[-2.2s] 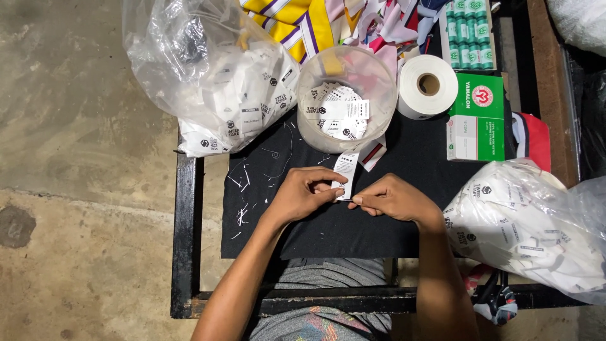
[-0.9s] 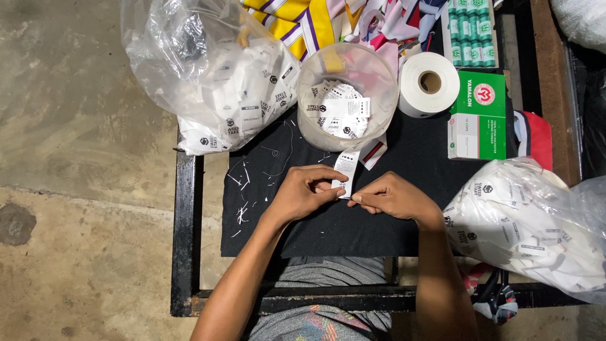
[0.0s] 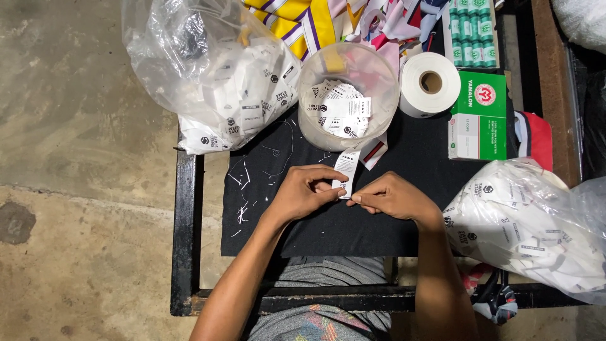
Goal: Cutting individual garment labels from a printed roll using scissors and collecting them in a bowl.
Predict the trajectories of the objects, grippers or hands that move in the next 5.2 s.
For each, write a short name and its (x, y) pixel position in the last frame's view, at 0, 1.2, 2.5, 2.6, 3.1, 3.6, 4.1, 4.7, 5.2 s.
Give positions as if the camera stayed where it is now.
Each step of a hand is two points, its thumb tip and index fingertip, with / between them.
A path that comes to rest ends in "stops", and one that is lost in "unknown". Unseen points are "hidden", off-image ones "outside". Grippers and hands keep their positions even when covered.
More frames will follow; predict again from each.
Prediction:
right hand: (354, 199)/(376, 215) (352, 199)/(374, 215) (351, 198)/(372, 214) (351, 198)/(372, 215) (349, 197)/(369, 215) (352, 197)/(366, 217) (353, 196)/(363, 215) (351, 197)/(368, 214) (350, 196)/(368, 214)

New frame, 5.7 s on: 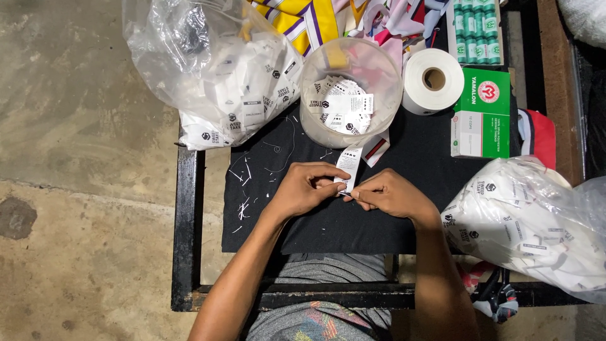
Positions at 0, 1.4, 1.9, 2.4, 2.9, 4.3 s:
small red and green thread snips: (354, 194) (371, 193) (378, 175) (375, 176) stops
left hand: (342, 187)/(347, 176) (338, 187)/(348, 176) (347, 176)/(345, 177) (344, 170)/(346, 166) (346, 171)/(348, 168) (342, 166)/(345, 164)
right hand: (351, 194)/(367, 211) (373, 191)/(369, 210) (369, 176)/(356, 166) (365, 179)/(353, 170) (364, 174)/(351, 167) (357, 173)/(348, 163)

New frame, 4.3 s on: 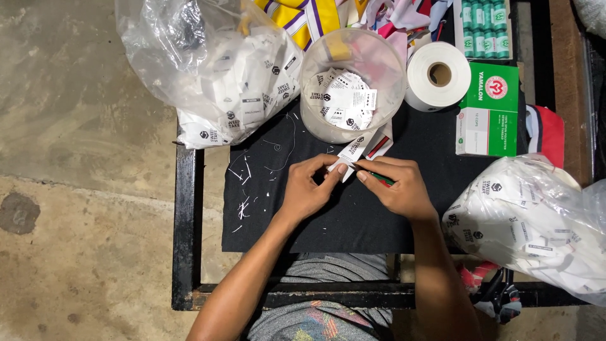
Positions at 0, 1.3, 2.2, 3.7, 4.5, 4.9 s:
left hand: (343, 165)/(346, 163) (345, 167)/(348, 164) (345, 169)/(349, 165) (345, 168)/(349, 165) (345, 171)/(346, 168) (313, 151)/(319, 162)
right hand: (358, 173)/(350, 162) (358, 171)/(347, 160) (358, 169)/(346, 161) (362, 168)/(355, 156) (351, 179)/(346, 176) (356, 178)/(353, 176)

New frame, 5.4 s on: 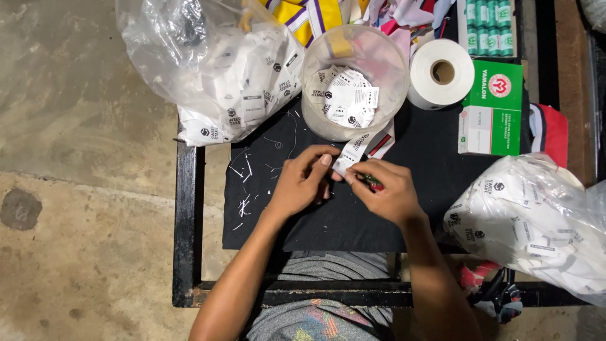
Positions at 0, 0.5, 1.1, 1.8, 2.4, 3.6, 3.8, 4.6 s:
white printed label strip: (351, 154) (352, 155) (359, 160) stops
small red and green thread snips: (371, 182) (374, 189) (371, 194) (363, 191) (360, 191) stops
left hand: (328, 157)/(340, 153) (335, 170)/(338, 157) (341, 178)/(348, 167) (343, 184)/(350, 172) (344, 182)/(351, 173) (342, 180)/(349, 169) stops
right hand: (349, 177)/(345, 170) (361, 196)/(345, 192) (354, 201)/(350, 202) (358, 195)/(351, 199) (357, 192)/(355, 202) (353, 188)/(374, 206) stops

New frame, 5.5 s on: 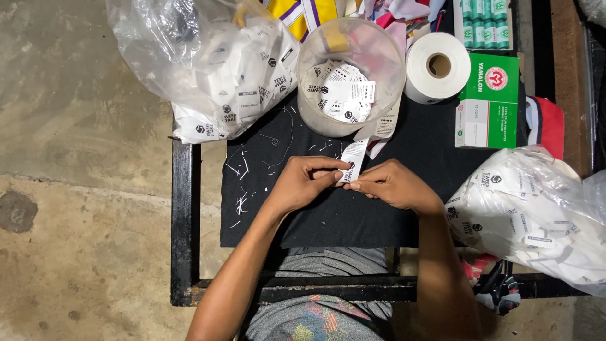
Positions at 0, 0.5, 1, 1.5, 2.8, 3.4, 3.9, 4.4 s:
small red and green thread snips: (357, 184) (357, 184) (358, 183) (359, 184) (371, 171) stops
right hand: (349, 185)/(371, 201) (351, 183)/(372, 200) (353, 182)/(374, 200) (353, 185)/(371, 203) (357, 174)/(347, 160) stops

